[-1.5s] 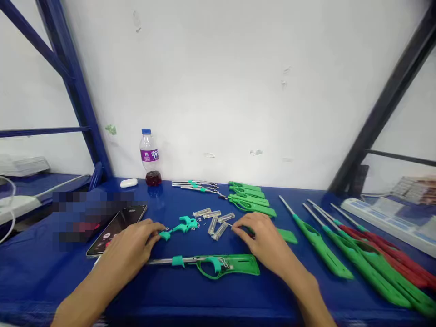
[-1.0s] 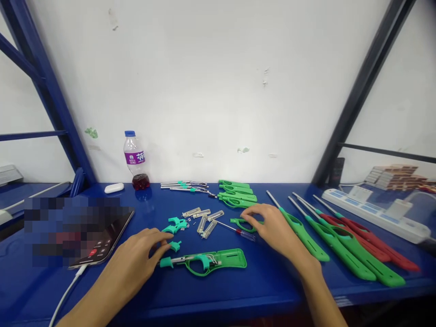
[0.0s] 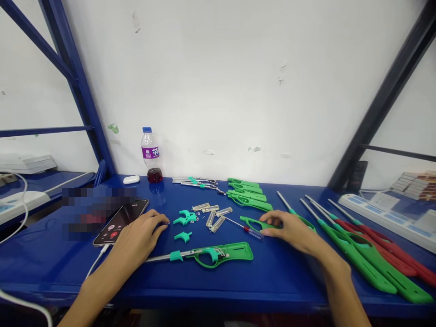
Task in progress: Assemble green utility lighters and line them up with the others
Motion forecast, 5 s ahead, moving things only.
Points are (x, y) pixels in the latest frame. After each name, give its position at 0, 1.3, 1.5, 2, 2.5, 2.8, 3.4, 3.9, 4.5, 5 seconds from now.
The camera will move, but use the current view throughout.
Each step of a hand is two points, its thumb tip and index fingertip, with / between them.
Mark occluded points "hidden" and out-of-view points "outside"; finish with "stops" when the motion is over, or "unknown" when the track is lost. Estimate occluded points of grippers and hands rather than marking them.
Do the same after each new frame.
clear gas tank: (217, 224) (224, 219) (229, 223) (212, 236) (208, 239) (208, 239) (206, 239) (199, 242) (217, 231) (234, 236)
left hand: (165, 223)/(168, 224) (163, 223)/(164, 232) (166, 221)/(168, 230) (186, 228)/(196, 231) (187, 232)/(198, 235) (189, 232)/(197, 233) (189, 232)/(195, 238) (173, 237)/(174, 260) (189, 231)/(196, 234) (189, 247)/(200, 248)
right hand: (261, 230)/(260, 223) (224, 223)/(220, 223) (223, 228)/(220, 222) (204, 240)/(204, 238) (201, 243)/(197, 241) (203, 243)/(199, 246) (201, 246)/(202, 252) (196, 248)/(191, 252) (216, 237)/(210, 233) (229, 240)/(230, 249)

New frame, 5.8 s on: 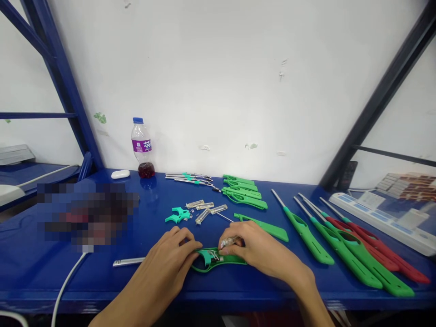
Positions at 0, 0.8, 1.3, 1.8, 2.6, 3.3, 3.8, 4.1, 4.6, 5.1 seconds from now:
clear gas tank: (230, 242) (217, 246) (218, 248) (217, 246) (217, 246) (217, 248) (218, 246) (216, 237) (220, 236) (220, 238)
left hand: (193, 247)/(204, 251) (186, 247)/(194, 257) (186, 248)/(192, 256) (181, 252)/(187, 259) (187, 240)/(189, 250) (176, 251)/(185, 260) (174, 252)/(182, 265) (188, 250)/(199, 236) (199, 241)/(209, 239) (201, 244)/(209, 244)
right hand: (223, 249)/(222, 257) (209, 264)/(213, 259) (209, 263)/(221, 260) (208, 265)/(211, 253) (208, 265)/(211, 256) (208, 262)/(212, 257) (209, 252)/(216, 258) (209, 237)/(215, 250) (219, 232)/(215, 244) (215, 241)/(213, 245)

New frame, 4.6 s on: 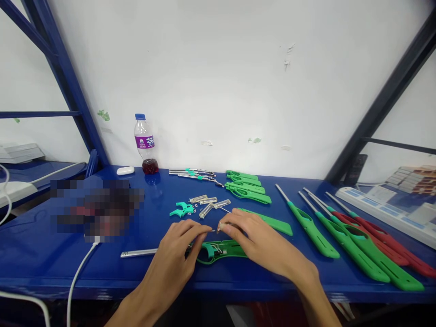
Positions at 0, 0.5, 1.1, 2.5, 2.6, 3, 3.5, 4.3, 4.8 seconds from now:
left hand: (202, 233)/(213, 232) (205, 236)/(213, 236) (205, 235)/(213, 236) (206, 234)/(213, 235) (206, 235)/(212, 237) (205, 237)/(212, 239) (205, 236)/(213, 238) (207, 238)/(214, 242) (206, 235)/(210, 240)
right hand: (222, 225)/(219, 236) (219, 233)/(216, 237) (219, 232)/(216, 237) (220, 231)/(208, 228) (220, 233)/(208, 229) (219, 235)/(206, 234) (219, 235)/(210, 245) (219, 236)/(214, 250) (220, 237)/(206, 232)

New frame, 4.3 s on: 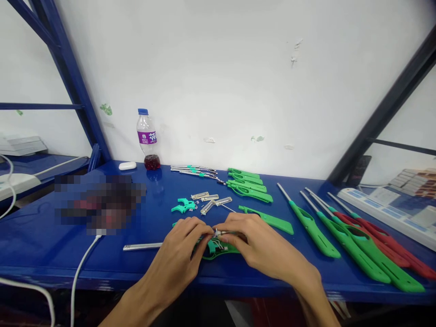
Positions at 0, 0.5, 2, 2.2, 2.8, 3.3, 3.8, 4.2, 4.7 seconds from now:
clear gas tank: (223, 233) (226, 230) (223, 232) (223, 233) (224, 232) (220, 233) (226, 228) (226, 228) (233, 229)
left hand: (208, 234)/(215, 238) (207, 232)/(211, 236) (205, 230)/(212, 234) (204, 230)/(212, 234) (205, 231)/(211, 235) (205, 231)/(212, 235) (207, 233)/(214, 230) (209, 232)/(215, 235) (211, 243)/(219, 234)
right hand: (221, 232)/(215, 246) (221, 233)/(207, 228) (217, 236)/(207, 239) (216, 235)/(210, 242) (218, 235)/(203, 227) (219, 233)/(207, 236) (219, 233)/(215, 229) (219, 235)/(214, 232) (227, 233)/(229, 235)

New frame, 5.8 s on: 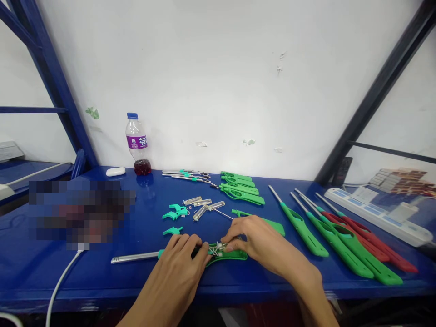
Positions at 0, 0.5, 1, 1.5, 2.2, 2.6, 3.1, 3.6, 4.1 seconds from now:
green utility lighter body with metal tube: (208, 252) (208, 250) (207, 251) (206, 251) (207, 252) (208, 251) (207, 252) (199, 253) (199, 253)
green lighter cover shell: (262, 223) (262, 223) (262, 223) (262, 223) (262, 223) (262, 223) (259, 220) (262, 218) (242, 224)
left hand: (204, 251)/(211, 249) (202, 249)/(207, 250) (202, 245)/(208, 250) (202, 246)/(210, 247) (199, 250)/(214, 248) (191, 249)/(216, 247) (199, 249)/(214, 242) (172, 230)/(180, 196) (178, 231)/(188, 203)
right hand: (225, 244)/(222, 248) (226, 248)/(217, 248) (227, 247)/(216, 248) (227, 246)/(218, 249) (228, 250)/(217, 251) (225, 247)/(218, 241) (263, 224)/(258, 216) (262, 220)/(266, 221) (250, 229)/(252, 228)

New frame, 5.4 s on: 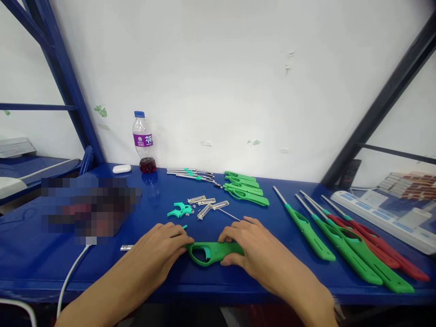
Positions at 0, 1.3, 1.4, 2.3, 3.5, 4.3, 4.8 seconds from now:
green utility lighter body with metal tube: (204, 252) (202, 252) (202, 252) (200, 243) (209, 241) (209, 246) (211, 245)
green lighter cover shell: (218, 252) (216, 251) (215, 251) (216, 244) (225, 241) (225, 248) (225, 243)
left hand: (182, 242)/(194, 247) (157, 247)/(165, 248) (160, 246)/(164, 252) (171, 237)/(188, 232) (184, 233)/(196, 235) (186, 240)/(201, 243) (191, 251)/(216, 229)
right hand: (222, 264)/(220, 249) (226, 260)/(222, 249) (222, 259)/(220, 249) (209, 257)/(201, 246) (216, 255)/(213, 251) (211, 266)/(210, 257) (225, 233)/(215, 231)

